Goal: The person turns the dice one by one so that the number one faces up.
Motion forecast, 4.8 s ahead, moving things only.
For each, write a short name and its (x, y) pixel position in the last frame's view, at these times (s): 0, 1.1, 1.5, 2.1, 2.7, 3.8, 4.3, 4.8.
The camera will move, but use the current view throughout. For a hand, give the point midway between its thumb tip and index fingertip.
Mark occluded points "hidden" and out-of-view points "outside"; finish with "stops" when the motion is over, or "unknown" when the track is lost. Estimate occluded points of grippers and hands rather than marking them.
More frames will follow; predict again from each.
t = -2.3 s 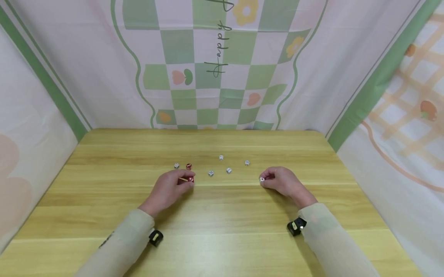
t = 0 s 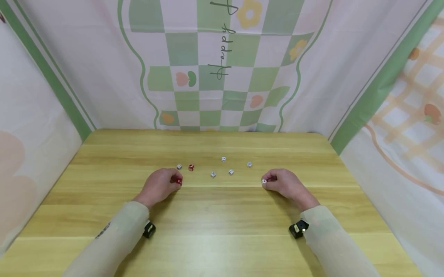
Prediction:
right hand: (272, 183) (271, 184) (271, 183) (271, 183) (271, 180) (224, 175) (220, 177) (221, 179)

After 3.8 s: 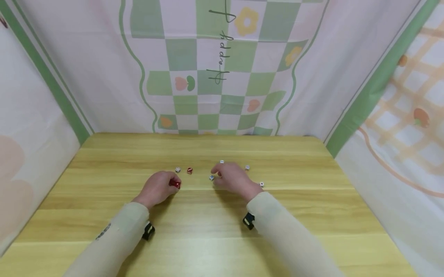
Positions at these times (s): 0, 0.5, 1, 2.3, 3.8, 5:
white die: (212, 178) (211, 178) (212, 180) (215, 190) (216, 193) (214, 189)
right hand: (223, 177) (218, 179) (219, 182) (221, 192) (221, 196) (220, 192)

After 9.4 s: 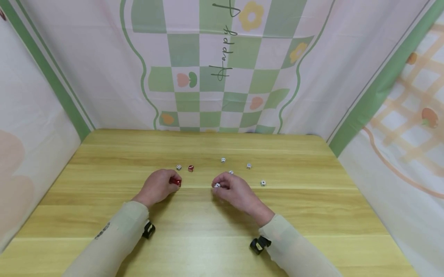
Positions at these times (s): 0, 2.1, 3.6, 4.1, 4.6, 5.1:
white die: (217, 185) (216, 185) (217, 186) (216, 186) (220, 184) (230, 181)
right hand: (222, 189) (222, 186) (223, 188) (223, 187) (226, 186) (237, 182)

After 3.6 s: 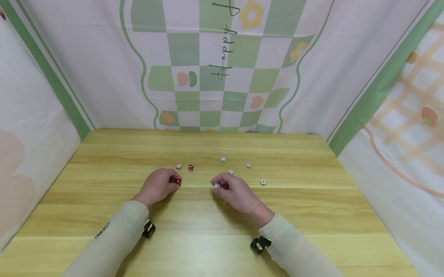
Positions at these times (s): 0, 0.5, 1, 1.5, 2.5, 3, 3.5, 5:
white die: (216, 185) (216, 185) (219, 183) (230, 180) (262, 171) (270, 178) (267, 182) (267, 182)
right hand: (223, 187) (222, 186) (226, 185) (237, 181) (270, 172) (277, 180) (275, 184) (274, 184)

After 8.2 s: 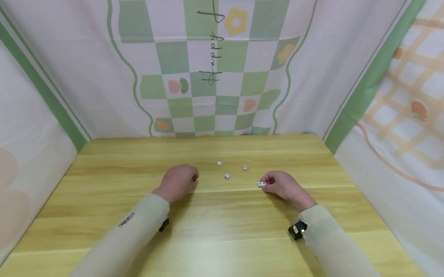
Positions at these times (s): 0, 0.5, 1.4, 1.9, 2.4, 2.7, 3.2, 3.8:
red die: (194, 178) (198, 187) (201, 197) stops
left hand: (205, 181) (211, 189) (215, 198) stops

